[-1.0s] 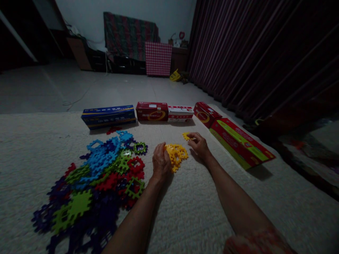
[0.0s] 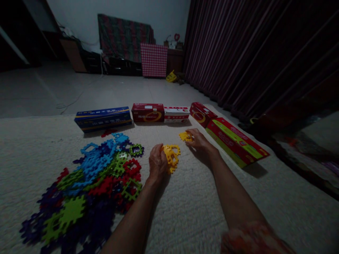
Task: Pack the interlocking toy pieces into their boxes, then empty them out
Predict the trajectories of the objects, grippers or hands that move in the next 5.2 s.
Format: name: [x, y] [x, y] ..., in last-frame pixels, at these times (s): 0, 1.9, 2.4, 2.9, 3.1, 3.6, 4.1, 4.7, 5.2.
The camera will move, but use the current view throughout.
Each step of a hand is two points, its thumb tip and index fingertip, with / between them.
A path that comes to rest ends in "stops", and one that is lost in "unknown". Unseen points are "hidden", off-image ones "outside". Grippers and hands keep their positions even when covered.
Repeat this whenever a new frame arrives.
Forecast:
yellow interlocking frame piece: hidden [171, 149] [178, 140] [183, 133] [186, 129] stops
yellow interlocking frame piece: hidden hidden hidden hidden [174, 160] [174, 160] [174, 160] [173, 156] [178, 146]
right hand: [188, 143]/[185, 130] [177, 147]/[174, 147] unknown

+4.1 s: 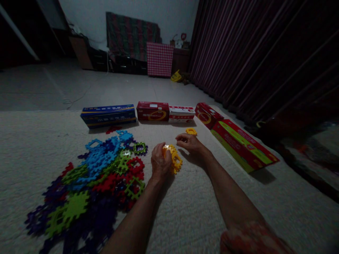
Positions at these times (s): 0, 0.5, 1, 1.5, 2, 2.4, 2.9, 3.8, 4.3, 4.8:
yellow interlocking frame piece: [178, 161] [177, 156] [182, 146] [187, 138] [191, 130] [191, 131] [191, 131] [191, 131] [191, 131] hidden
left hand: [166, 151]/[166, 144] [168, 150]/[168, 145] [167, 151]/[168, 145] [168, 151]/[168, 145] [168, 151]/[168, 146] [167, 151]/[168, 146] [165, 151]/[167, 145] [167, 152]/[169, 145] [168, 153]/[172, 150] [168, 153]/[173, 150]
right hand: [178, 143]/[175, 140] [179, 156]/[180, 157] unknown

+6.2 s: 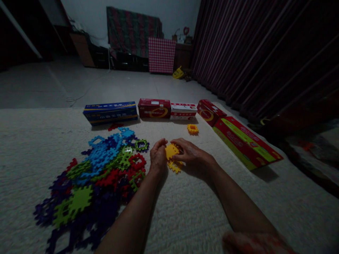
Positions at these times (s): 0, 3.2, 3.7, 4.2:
solid yellow toothed toy piece: [172, 150] hidden hidden [193, 127]

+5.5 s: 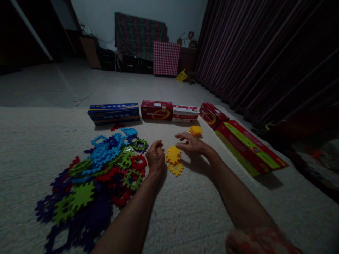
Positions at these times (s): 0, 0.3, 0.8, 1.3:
solid yellow toothed toy piece: [173, 154] [173, 154] [179, 149] hidden
left hand: [158, 148]/[162, 142] [159, 149]/[162, 142] [162, 151]/[167, 143] [168, 152]/[174, 148]
right hand: [178, 144]/[175, 137] [173, 160]/[169, 147] [179, 150]/[177, 141] unknown

